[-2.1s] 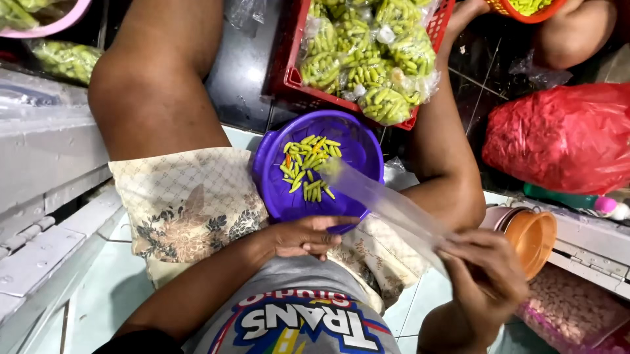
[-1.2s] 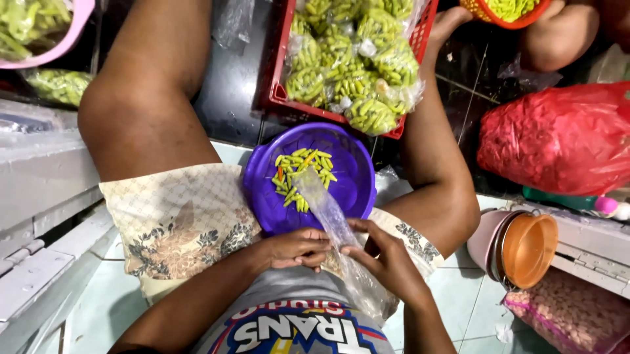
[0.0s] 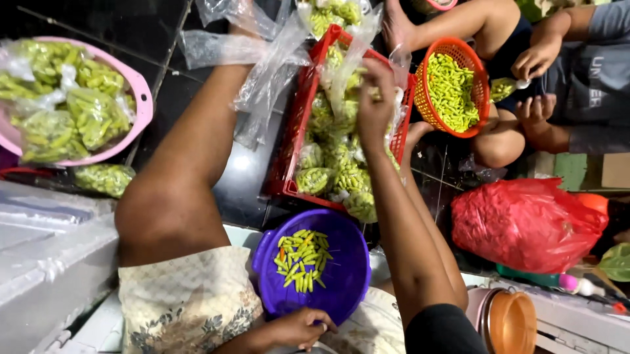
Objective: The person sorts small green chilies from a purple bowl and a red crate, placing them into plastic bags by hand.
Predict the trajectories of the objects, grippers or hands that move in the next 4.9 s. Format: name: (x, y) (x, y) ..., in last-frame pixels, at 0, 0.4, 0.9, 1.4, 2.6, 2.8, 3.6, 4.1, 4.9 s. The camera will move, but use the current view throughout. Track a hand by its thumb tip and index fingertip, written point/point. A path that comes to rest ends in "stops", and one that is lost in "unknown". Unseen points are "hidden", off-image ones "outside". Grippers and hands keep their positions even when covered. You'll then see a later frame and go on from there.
clear plastic chili bag: hidden (360, 90) (374, 199) (320, 310) (340, 323) (355, 314) (360, 299) (363, 295) (351, 302)
left hand: (323, 328)/(334, 333) (320, 326)/(332, 330) (318, 324)/(332, 321) (321, 329)/(325, 296) (327, 313)/(337, 332) (317, 297)/(342, 306) (321, 308)/(336, 319) (326, 305)/(335, 314) (317, 293)/(343, 305)
right hand: (359, 82)/(363, 62) (347, 100)/(348, 85) (417, 210)/(422, 203) (328, 323)/(331, 320) (356, 350)/(340, 310) (371, 337)/(362, 305) (389, 296)/(377, 287) (398, 299)/(391, 290) outside/(426, 348)

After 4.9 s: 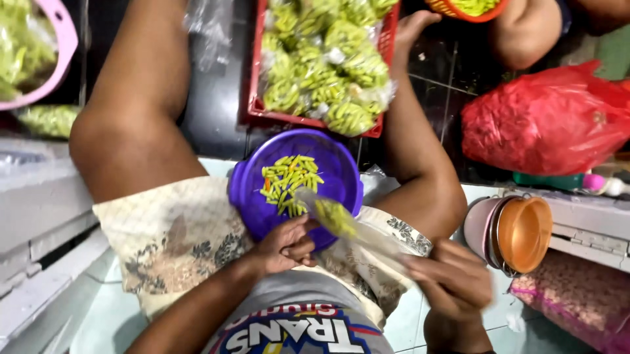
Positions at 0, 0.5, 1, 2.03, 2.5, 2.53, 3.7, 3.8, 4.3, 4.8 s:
clear plastic chili bag: (340, 221) (378, 185) outside (466, 89) stops
small bag of green chilies: hidden hidden hidden (315, 25) (333, 149) (327, 160) (321, 212) (314, 213) (297, 215) (301, 185)
left hand: (304, 214)/(333, 225) (326, 255)/(347, 244) (328, 254)/(338, 244) (321, 246)/(331, 243) (319, 241)/(330, 237) (318, 242)/(329, 237) (305, 240)/(309, 221) (305, 239)/(305, 220) (309, 239)/(319, 230) (297, 212)/(277, 171)
right hand: (409, 270)/(405, 258) (436, 198)/(430, 201) outside (305, 39)/outside (330, 169)/(344, 119) (325, 176)/(336, 130) (324, 233)/(321, 231) (321, 237)/(318, 234) (334, 241)/(331, 240) (318, 116)/(315, 96)

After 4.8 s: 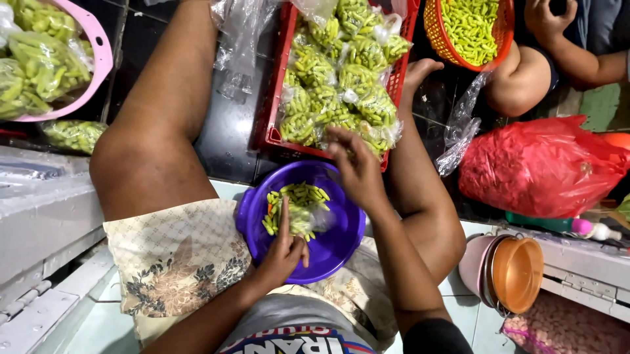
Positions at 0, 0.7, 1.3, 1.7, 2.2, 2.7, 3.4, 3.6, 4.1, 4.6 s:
small bag of green chilies: (375, 106) (364, 96) (331, 261) (324, 254) (313, 228) (315, 209) stops
small bag of green chilies: hidden hidden hidden hidden hidden (401, 169) (325, 262) (315, 250) (284, 214) (284, 214)
small bag of green chilies: (356, 149) (356, 149) (356, 149) (356, 149) (356, 149) (356, 149) (356, 149) (356, 149) (356, 149) (341, 149)
left hand: (300, 237)/(284, 196) (302, 237)/(288, 195) (312, 272)/(311, 273) (307, 260)/(319, 247) (305, 258)/(313, 221) (304, 250)/(304, 208) (323, 283)/(335, 250) (319, 281)/(335, 269) (302, 250)/(298, 210) (304, 249)/(297, 200)
right hand: (329, 148)/(327, 129) (376, 108)/(381, 106) (332, 262)/(334, 259) (385, 217)/(389, 221) (390, 147)/(406, 125) (427, 200)/(433, 189) (333, 266)/(333, 260) (349, 269)/(348, 270) (380, 134)/(387, 128) (422, 180)/(423, 182)

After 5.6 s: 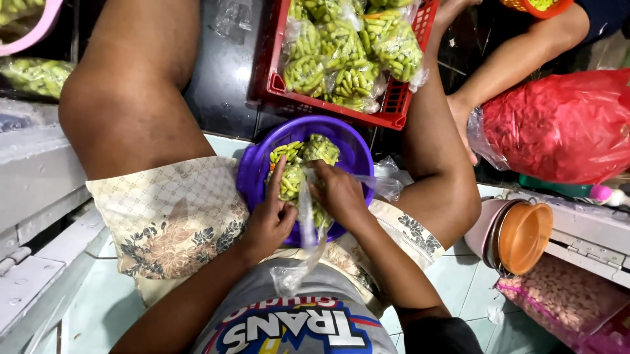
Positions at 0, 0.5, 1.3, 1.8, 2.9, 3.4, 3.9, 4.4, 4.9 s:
small bag of green chilies: (317, 182) (306, 183) (302, 179) hidden hidden hidden hidden hidden hidden
small bag of green chilies: (400, 54) (400, 54) (389, 103) (315, 196) (339, 169) stops
small bag of green chilies: (304, 75) (304, 75) (304, 75) (304, 75) (304, 75) (304, 75) (369, 178) (309, 198) (304, 206)
left hand: (294, 212)/(281, 162) (312, 218)/(326, 192) (311, 215)/(315, 172) (308, 234)/(322, 212) (331, 215)/(349, 191) (328, 216)/(345, 174) (312, 206)/(328, 179) (288, 216)/(284, 172) (280, 204)/(298, 176)
right hand: (308, 189)/(312, 169) (338, 258)/(327, 254) (399, 121)/(406, 112) (321, 240)/(317, 237) (366, 166)/(362, 165) (307, 93)/(310, 61) (364, 204)/(373, 140) (321, 223)/(327, 185) (319, 209)/(321, 192)

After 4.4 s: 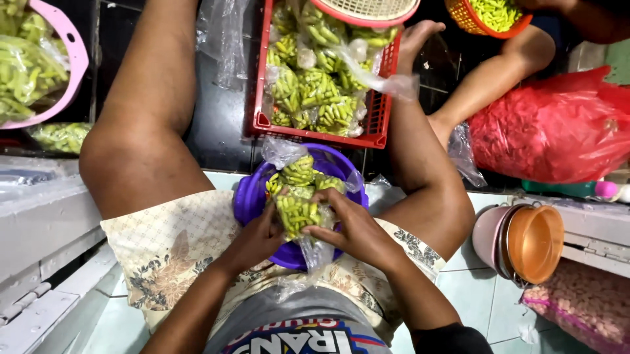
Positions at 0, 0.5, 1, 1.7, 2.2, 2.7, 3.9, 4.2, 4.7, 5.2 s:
small bag of green chilies: (296, 212) (292, 220) (290, 212) (306, 239) (285, 218) (295, 223) (289, 224) (284, 216) (274, 216) (266, 209)
left hand: (282, 234)/(277, 193) (273, 222)/(289, 195) (272, 222)/(288, 190) unknown
right hand: (308, 235)/(311, 199) (305, 221)/(306, 206) (297, 213)/(302, 200) (310, 210)/(311, 206) (299, 214)/(303, 207) (319, 231)/(316, 229) (323, 232)/(315, 216) (330, 197)/(324, 193) (327, 97)/(325, 77) (338, 65)/(337, 50)

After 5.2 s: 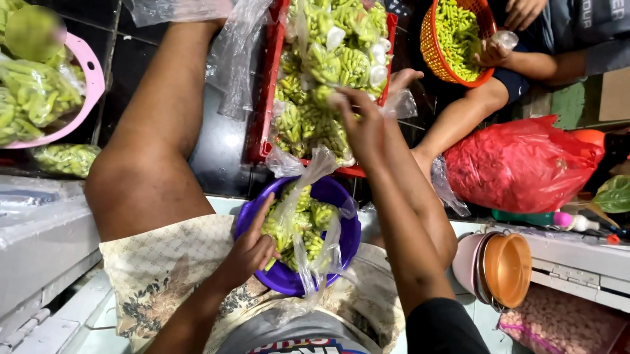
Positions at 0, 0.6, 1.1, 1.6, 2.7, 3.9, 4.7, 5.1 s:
small bag of green chilies: (323, 102) (311, 253) (314, 248) (321, 261) (324, 236) stops
small bag of green chilies: hidden (322, 126) (322, 126) (322, 126) (310, 121) (330, 273) (320, 303) (327, 307)
left hand: (271, 238)/(271, 195) (314, 261)/(317, 221) (307, 255)/(312, 232) (309, 256)/(312, 245) (292, 244)/(292, 204) (294, 283)/(291, 244) (321, 316)/(324, 290) (310, 309)/(309, 305)
right hand: (338, 105)/(338, 92) (324, 258)/(317, 234) (320, 240)/(323, 236) (336, 263)/(324, 245) (305, 141)/(303, 108) (338, 262)/(320, 248) (322, 281)/(303, 277) (351, 292)/(338, 279)

